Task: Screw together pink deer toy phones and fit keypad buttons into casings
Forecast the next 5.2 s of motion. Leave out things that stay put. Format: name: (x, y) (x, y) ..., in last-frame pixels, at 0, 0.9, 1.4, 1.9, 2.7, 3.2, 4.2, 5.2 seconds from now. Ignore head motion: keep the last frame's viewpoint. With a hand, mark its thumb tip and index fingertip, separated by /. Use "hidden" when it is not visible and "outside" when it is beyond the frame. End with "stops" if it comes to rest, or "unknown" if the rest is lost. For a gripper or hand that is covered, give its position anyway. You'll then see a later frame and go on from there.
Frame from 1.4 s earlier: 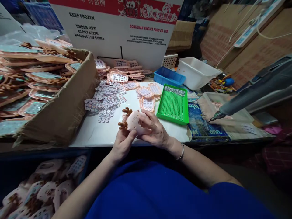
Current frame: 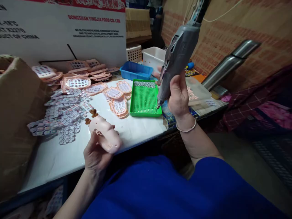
pink deer toy phone: (105, 134) (136, 128) (137, 128) (136, 129) (137, 129) (138, 130) (138, 133) (127, 124)
gray electric screwdriver: (178, 61) (163, 72) (178, 57) (153, 71) (166, 73) (177, 56) hidden (160, 73)
left hand: (95, 130)/(102, 123) (139, 119)/(136, 116) (140, 119)/(133, 116) (139, 119)/(133, 116) (141, 120)/(134, 116) (141, 122)/(135, 117) (139, 123)/(136, 117) (129, 122)/(125, 114)
right hand: (177, 76)/(162, 64) (148, 83)/(147, 82) (149, 77)/(141, 76) (123, 98)/(127, 100) (148, 84)/(150, 81) (148, 77)/(140, 74) unknown

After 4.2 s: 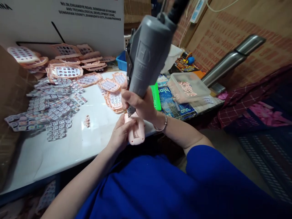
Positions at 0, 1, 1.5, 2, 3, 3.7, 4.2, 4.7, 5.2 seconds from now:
pink deer toy phone: (136, 130) (125, 120) (120, 120) (122, 120) (122, 118) (118, 116) (118, 119) (102, 122) (92, 135)
gray electric screwdriver: hidden (161, 65) (179, 61) (158, 75) (172, 51) (153, 80) (172, 43) (186, 28) (186, 28)
left hand: (137, 119)/(134, 113) (126, 119)/(122, 109) (120, 114)/(117, 109) (124, 117)/(119, 107) (127, 120)/(120, 109) (127, 119)/(119, 104) (123, 118)/(115, 109) (94, 124)/(91, 115) (89, 137)/(75, 130)

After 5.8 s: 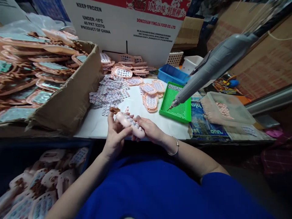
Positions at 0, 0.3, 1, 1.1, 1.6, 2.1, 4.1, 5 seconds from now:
pink deer toy phone: (130, 124) (116, 124) (101, 141) (105, 141) (122, 135) (119, 132) hidden hidden
stack of pink front casings: (151, 102) (151, 102) (151, 102) (151, 102) (151, 102) (151, 102) (151, 102) (133, 112)
left hand: (130, 125)/(117, 108) (119, 121)/(101, 113) (103, 136)/(98, 127) (108, 136)/(102, 127) (124, 132)/(115, 123) (125, 139)/(114, 123) unknown
right hand: (134, 115)/(128, 124) (123, 137)/(121, 120) (129, 134)/(125, 133) (130, 134)/(126, 133) (125, 137)/(124, 133) (126, 138)/(120, 129) (137, 115)/(136, 110) (136, 111)/(132, 108)

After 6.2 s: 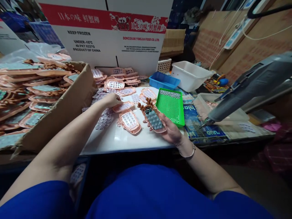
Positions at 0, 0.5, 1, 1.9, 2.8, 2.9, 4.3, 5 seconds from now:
antlered phone back with circuit board: (154, 119) (171, 119) (181, 123) (155, 131) (147, 135) (145, 135) (147, 142) (144, 140)
pink front casing with keypad: (123, 107) (125, 98) (153, 136) hidden hidden hidden hidden hidden
left hand: (121, 104)/(120, 104) (124, 100)/(119, 101) (150, 136)/(146, 138) (169, 158)/(165, 159) (146, 140)/(146, 129) (145, 141)/(146, 129) (142, 142)/(143, 134) (141, 142)/(138, 132)
right hand: (159, 113)/(148, 113) (180, 114)/(162, 109) (193, 122)/(173, 110) (150, 136)/(152, 122) (146, 148)/(143, 126) (145, 150)/(142, 127) (143, 137)/(143, 133) (143, 137)/(142, 131)

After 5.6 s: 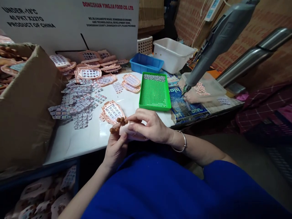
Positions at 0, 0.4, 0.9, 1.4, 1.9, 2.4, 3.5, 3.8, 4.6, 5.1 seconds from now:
gray electric screwdriver: (218, 44) (218, 44) (218, 44) (188, 28) (192, 56) (191, 60) (193, 54) (185, 57) (192, 62) (206, 44)
antlered phone back with circuit board: (132, 131) (123, 125) (123, 119) (141, 128) (149, 123) stops
left hand: (125, 132)/(121, 123) (118, 125)/(114, 118) (129, 120)/(121, 110) (143, 117)/(141, 113) (154, 114)/(148, 111) (154, 113)/(147, 111) (153, 113)/(147, 111) (153, 114)/(147, 111) stops
right hand: (126, 125)/(125, 124) (128, 127)/(130, 121) (145, 110)/(142, 105) (172, 55)/(176, 44) (168, 70)/(171, 68) (169, 69)/(169, 69) (152, 90)/(153, 83) (153, 87)/(149, 83) (170, 73)/(171, 70) (161, 78)/(160, 71)

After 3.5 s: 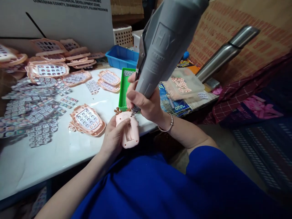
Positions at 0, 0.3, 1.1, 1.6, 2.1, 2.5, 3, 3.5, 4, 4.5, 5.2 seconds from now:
gray electric screwdriver: (163, 46) (154, 50) (171, 57) hidden (150, 42) hidden hidden hidden (139, 48) hidden hidden
antlered phone back with circuit board: (128, 129) (129, 130) (129, 130) (128, 130) (128, 131) (128, 131) (128, 131) (128, 131) (128, 132) (125, 137) (118, 142)
left hand: (132, 117)/(127, 114) (133, 118)/(127, 114) (134, 118)/(127, 114) (133, 120)/(127, 114) (132, 119)/(127, 113) (128, 118)/(127, 114) (126, 119)/(127, 113) (123, 120)/(126, 111) (126, 123)/(126, 114) (122, 121)/(112, 106) (122, 131)/(123, 132)
right hand: (120, 94)/(126, 83) (121, 91)/(121, 83) (148, 69)/(151, 66) (127, 79)/(128, 69) (113, 91)/(117, 80) (118, 92)/(122, 93) (111, 92)/(120, 91) (108, 89)/(118, 81) (105, 95)/(118, 102) (121, 78)/(123, 89) (113, 90)/(118, 80)

